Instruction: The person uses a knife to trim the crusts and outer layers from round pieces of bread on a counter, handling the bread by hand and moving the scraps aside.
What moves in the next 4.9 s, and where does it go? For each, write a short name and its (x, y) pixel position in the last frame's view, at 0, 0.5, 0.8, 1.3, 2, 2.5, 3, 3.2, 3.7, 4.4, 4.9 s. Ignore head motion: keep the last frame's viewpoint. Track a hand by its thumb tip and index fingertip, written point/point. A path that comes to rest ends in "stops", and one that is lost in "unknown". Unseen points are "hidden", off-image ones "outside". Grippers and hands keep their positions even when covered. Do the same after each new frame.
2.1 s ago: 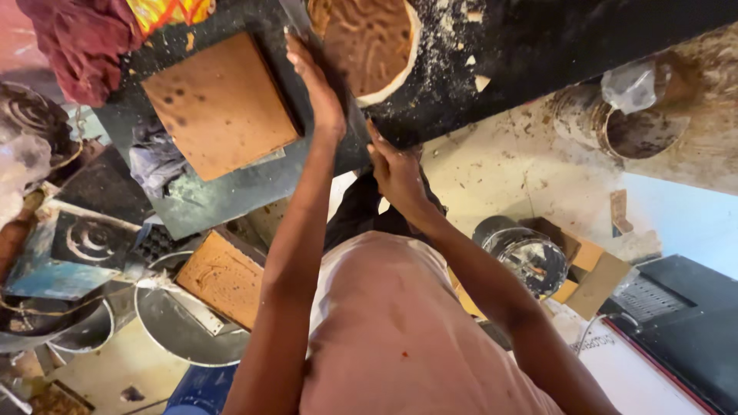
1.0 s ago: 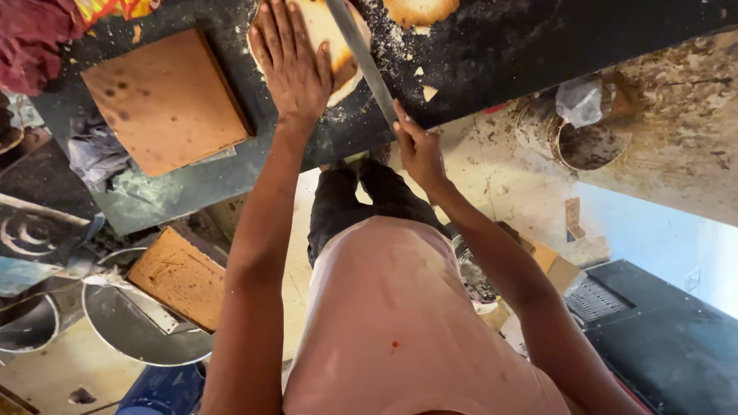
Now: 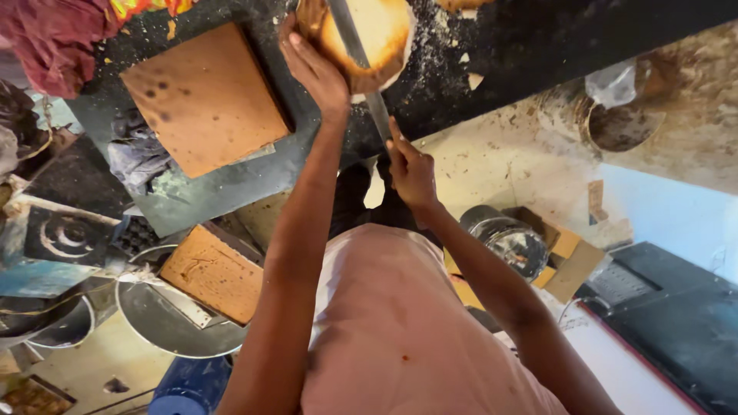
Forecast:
long knife with wooden handle: (371, 92) (356, 79) (354, 89) (435, 50) (422, 48) (421, 90) (407, 93) (399, 92) (389, 99) (393, 98) (378, 96)
round loaf of bread: (357, 39) (372, 35) (369, 38) (360, 29) (355, 33) (387, 38) (385, 33) (384, 30) (381, 33) (385, 29) (387, 29)
left hand: (294, 36)/(290, 13) (320, 26)/(304, 10) (321, 28)/(289, 13) (307, 2)/outside (317, 33)/outside (373, 19)/outside (367, 17)/outside (366, 14)/outside (318, 16)/outside (323, 20)/outside (326, 21)/outside
right hand: (386, 139)/(388, 112) (376, 127)/(376, 101) (367, 125)/(366, 101) (436, 84)/(444, 54) (418, 56)/(414, 55) (423, 105)/(431, 75) (411, 121)/(415, 87) (407, 125)/(411, 92) (399, 133)/(403, 103) (400, 129)/(408, 99) (386, 121)/(392, 89)

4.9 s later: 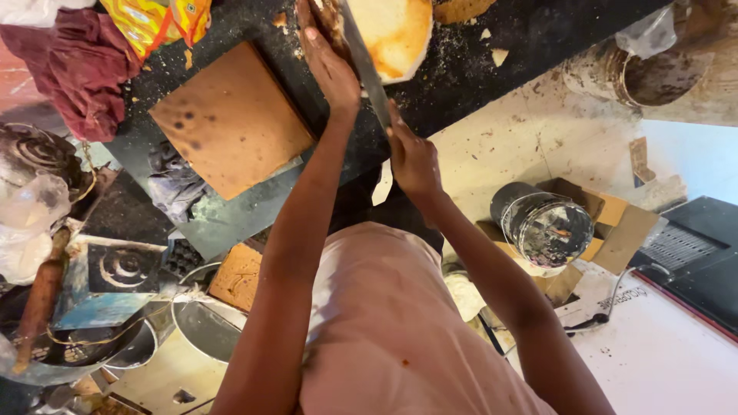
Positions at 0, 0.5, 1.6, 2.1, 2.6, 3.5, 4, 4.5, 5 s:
long knife with wooden handle: (378, 100) (370, 97) (384, 101) (366, 93) (376, 94) (360, 93) (441, 41) outside outside
round loaf of bread: (378, 29) (386, 26) (378, 28) (382, 23) (371, 21) (374, 23) (368, 11) (353, 33) (329, 37)
left hand: (315, 35)/outside (319, 27)/outside (336, 62)/(311, 25) (329, 62)/(311, 25) (310, 63)/(307, 24) (297, 21)/outside outside outside (282, 42)/(260, 16)
right hand: (390, 124)/(391, 91) (384, 137)/(382, 102) (396, 135)/(398, 107) (379, 130)/(380, 98) (391, 131)/(393, 99) (376, 125)/(373, 93) (442, 64)/(447, 29) (358, 92)/(343, 63) (332, 33)/(305, 29)

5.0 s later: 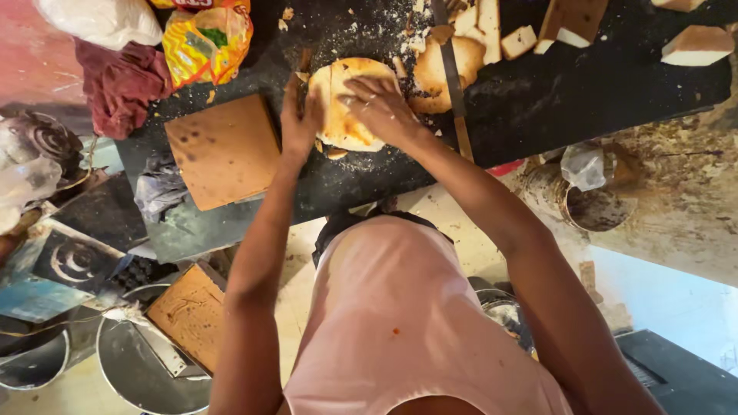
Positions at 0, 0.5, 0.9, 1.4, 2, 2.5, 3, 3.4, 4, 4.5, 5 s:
long knife with wooden handle: (452, 74) (452, 74) (434, 95) (442, 88) (406, 119) (381, 133) (376, 126) (378, 129) (385, 92) (400, 106) (441, 119)
round loaf of bread: (353, 104) (346, 112) (328, 108) (329, 113) (332, 118) (329, 118) (328, 118) (328, 119) (322, 119) (325, 114) (345, 112)
left hand: (314, 99)/(303, 78) (323, 89)/(316, 71) (341, 88)/(314, 67) (333, 82)/(304, 58) (345, 87)/(332, 68) (349, 97)/(331, 70) (350, 95)/(337, 75) (352, 96)/(339, 77) (293, 166)/(278, 163) (300, 136)/(289, 139) (377, 86)/(368, 66)
right hand: (357, 99)/(339, 91) (364, 121)/(388, 95) (429, 133)/(444, 99) (428, 117)/(431, 103) (399, 160)/(401, 142) (398, 186)/(397, 157) (391, 180)/(392, 151) (392, 187)/(395, 159) (359, 97)/(348, 78) (369, 92)/(359, 80) (459, 138)/(455, 120)

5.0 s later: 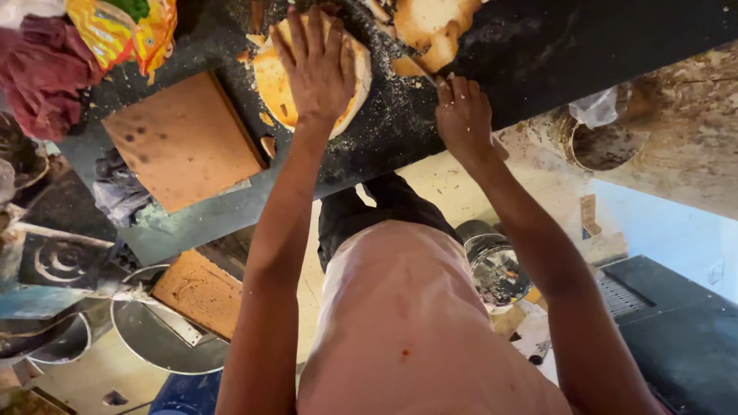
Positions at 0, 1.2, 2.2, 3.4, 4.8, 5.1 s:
long knife with wooden handle: (427, 76) (391, 105) (444, 53) (345, 93) outside (389, 20)
round loaf of bread: (312, 76) (319, 63) (318, 60) (281, 62) (286, 53) (293, 60)
left hand: (347, 39)/(332, 12) (361, 45)/(355, 22) (283, 108)/(262, 102) (319, 42)/(292, 5) (292, 120)/(272, 114) (275, 109)/(306, 94)
right hand: (448, 93)/(442, 72) (382, 178)/(388, 133) (363, 10)/outside (391, 143)/(377, 105) (366, 26)/(352, 2) unknown

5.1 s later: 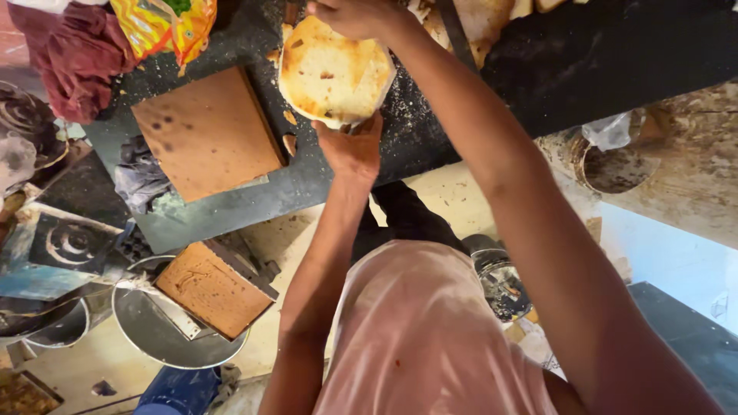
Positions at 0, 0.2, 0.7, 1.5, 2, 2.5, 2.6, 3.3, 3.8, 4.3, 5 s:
long knife with wooden handle: (457, 37) (457, 37) (457, 37) (457, 37) (409, 130) (389, 120) (396, 134) (413, 128) (344, 106) (384, 118) (402, 135)
round loaf of bread: (336, 69) (334, 66) (344, 76) (332, 72) (327, 84) (321, 90) (322, 91) (322, 81) (335, 80) (326, 80) (329, 82)
left hand: (313, 115)/(343, 102) (284, 95)/(323, 92) (283, 112)/(278, 95) (291, 58)/(269, 43) (350, 55)/(311, 36) (350, 61)/(329, 55) (349, 55)/(321, 43) (321, 44)/(276, 22) (308, 30)/(304, 24) (357, 48)/(320, 20) (361, 46)/(317, 18)

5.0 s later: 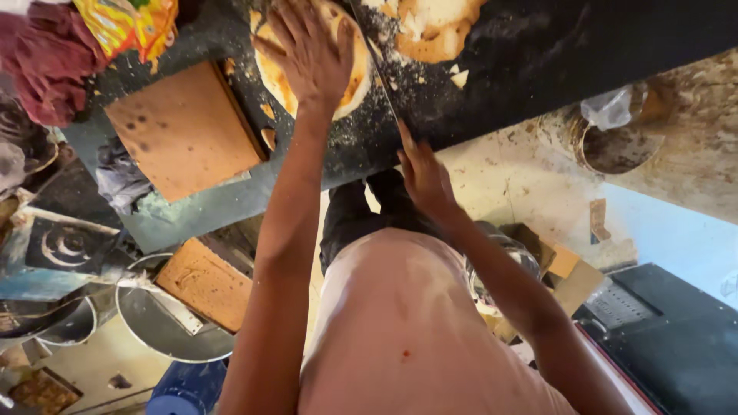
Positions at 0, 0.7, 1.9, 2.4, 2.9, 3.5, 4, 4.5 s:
long knife with wooden handle: (390, 101) (391, 95) (384, 103) (408, 105) (403, 39) (394, 69) (391, 119) (416, 75)
round loaf of bread: (312, 60) (313, 63) (322, 47) (337, 46) (352, 54) (349, 54) (379, 63) (348, 56)
left hand: (343, 18)/outside (345, 28)/(307, 1) (366, 25)/outside (366, 11)/outside (282, 44)/(302, 39) (334, 66)/(307, 30) (381, 66)/(424, 37) (318, 31)/outside
right hand: (402, 159)/(404, 125) (406, 153)/(402, 122) (375, 153)/(387, 119) (394, 162)/(408, 139) (395, 52)/(398, 33) (394, 99)/(395, 77) (336, 167)/(347, 147) (394, 102)/(393, 83)

